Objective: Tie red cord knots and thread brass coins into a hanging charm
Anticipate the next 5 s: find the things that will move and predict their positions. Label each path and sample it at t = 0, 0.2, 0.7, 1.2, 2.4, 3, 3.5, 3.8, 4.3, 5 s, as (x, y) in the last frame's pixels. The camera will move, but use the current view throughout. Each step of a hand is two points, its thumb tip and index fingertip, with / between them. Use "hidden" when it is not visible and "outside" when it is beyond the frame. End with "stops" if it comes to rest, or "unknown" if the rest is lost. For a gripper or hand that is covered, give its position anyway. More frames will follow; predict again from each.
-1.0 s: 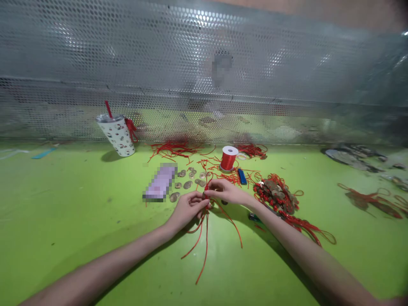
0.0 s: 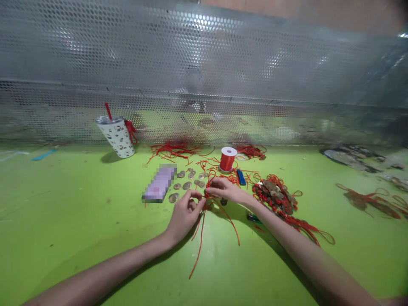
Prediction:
red cord charm with brass coin: (206, 201) (205, 202) (206, 202) (205, 201) (197, 209) (200, 208) (203, 205) (205, 203) (205, 203) (210, 198)
left hand: (206, 200)/(204, 200) (209, 200)/(206, 204) (210, 200)/(206, 204) (206, 198)/(202, 203) (199, 192)/(194, 195) (199, 192)/(195, 196) (203, 193)/(200, 201) (207, 197)/(202, 201) (209, 198)/(205, 201) (211, 227)/(208, 238)
right hand: (204, 191)/(209, 193) (203, 192)/(207, 194) (203, 192)/(208, 194) (202, 192)/(207, 195) (197, 203)/(205, 209) (200, 201)/(200, 213) (203, 195)/(207, 199) (204, 196)/(210, 202) (205, 193)/(209, 200) (210, 186)/(214, 193)

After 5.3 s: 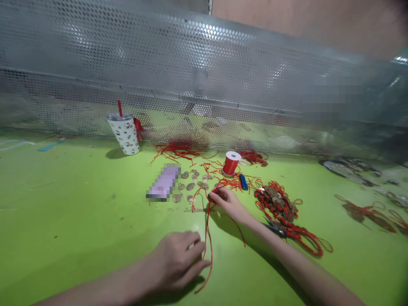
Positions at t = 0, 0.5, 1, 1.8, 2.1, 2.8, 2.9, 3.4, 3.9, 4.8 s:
red cord charm with brass coin: (210, 202) (209, 199) (210, 191) (207, 202) (206, 203) (206, 207) (206, 207) (206, 209) (208, 210) (205, 199)
left hand: (207, 257)/(204, 258) (219, 205)/(219, 187) (200, 200)/(200, 214) (208, 241)/(211, 242) (208, 240)/(212, 238) (203, 244)/(212, 235) (206, 246)/(212, 241) (199, 215)/(203, 218) (203, 211)/(208, 203) (210, 197)/(205, 196)
right hand: (209, 193)/(211, 199) (207, 194)/(209, 195) (213, 182)/(217, 192) (203, 195)/(205, 190) (212, 197)/(207, 187) (211, 211)/(202, 203) (211, 212)/(202, 204) (211, 207)/(212, 205) (211, 208)/(210, 210) (214, 200)/(212, 198)

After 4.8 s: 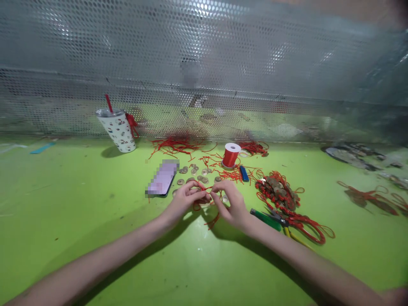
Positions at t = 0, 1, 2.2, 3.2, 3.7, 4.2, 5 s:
red cord charm with brass coin: (205, 195) (203, 198) (200, 204) (203, 195) (207, 191) (206, 189) (198, 189)
left hand: (210, 192)/(205, 191) (203, 191)/(200, 192) (203, 190)/(201, 198) (203, 181)/(203, 194) (203, 184)/(202, 190) (208, 189)/(206, 193) (205, 184)/(199, 193)
right hand: (214, 195)/(212, 193) (207, 196)/(208, 197) (202, 205)/(200, 210) (208, 195)/(210, 201) (208, 192)/(209, 196) (206, 195)/(207, 197) (216, 186)/(216, 193)

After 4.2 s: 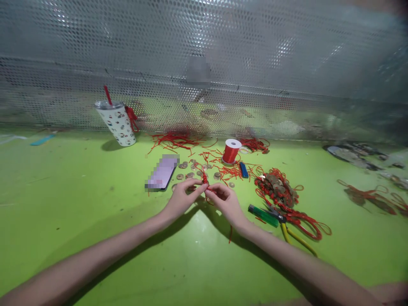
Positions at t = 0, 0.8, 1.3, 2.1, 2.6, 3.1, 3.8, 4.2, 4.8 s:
red cord charm with brass coin: (205, 184) (197, 184) (205, 189) (208, 189) (205, 187) (205, 187) (210, 192) stops
left hand: (207, 185)/(205, 188) (204, 179)/(198, 188) (207, 187)/(204, 188) (211, 191)/(206, 194) (206, 188)/(203, 192) (206, 187)/(201, 191) (213, 198)/(210, 200) (212, 199)/(210, 202) (211, 198)/(208, 207)
right hand: (205, 190)/(206, 192) (215, 182)/(215, 188) (205, 191)/(206, 191) (209, 183)/(211, 193) (208, 186)/(209, 191) (209, 186)/(211, 191) (208, 189)/(210, 194) stops

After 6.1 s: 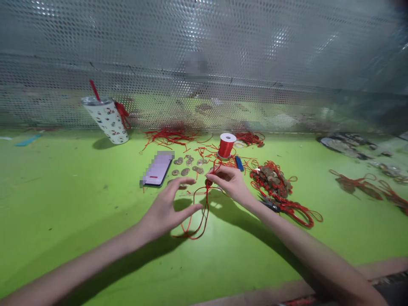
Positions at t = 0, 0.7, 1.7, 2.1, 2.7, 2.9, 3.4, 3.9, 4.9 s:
red cord charm with brass coin: (208, 188) (204, 182) (202, 193) (201, 188) (203, 193) (202, 194) (202, 198) stops
left hand: (202, 207)/(198, 187) (201, 180)/(205, 193) (197, 217)/(203, 210) (199, 214)/(204, 209) (201, 216)/(205, 210) (203, 232)/(207, 222) (205, 250)/(206, 240) (198, 218)/(201, 215) (192, 221)/(191, 233)
right hand: (206, 177)/(208, 180) (211, 172)/(209, 176) (202, 189)/(201, 190) (199, 179)/(198, 180) (207, 196)/(200, 191) (205, 195)/(200, 192) (202, 205)/(199, 191) (203, 204)/(200, 190) (204, 223)/(212, 231)

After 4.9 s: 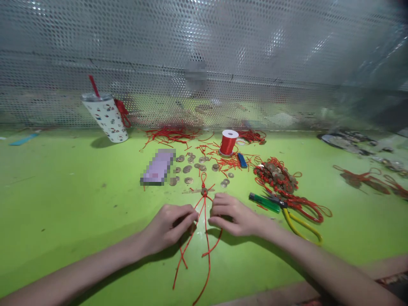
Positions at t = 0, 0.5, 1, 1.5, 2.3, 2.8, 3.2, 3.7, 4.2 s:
left hand: (196, 218)/(195, 231) (200, 231)/(205, 236) (201, 220)/(208, 221) (205, 211)/(211, 210) (209, 206)/(210, 206) (206, 215)/(211, 217) (206, 216)/(212, 218) (204, 213)/(211, 215) (203, 215)/(208, 218)
right hand: (208, 220)/(217, 229) (211, 218)/(229, 226) (213, 198)/(205, 193) (212, 199)/(202, 189) (211, 199)/(200, 189) (208, 187)/(203, 186) (202, 175)/(206, 175) (197, 168)/(199, 166) (197, 166)/(198, 164)

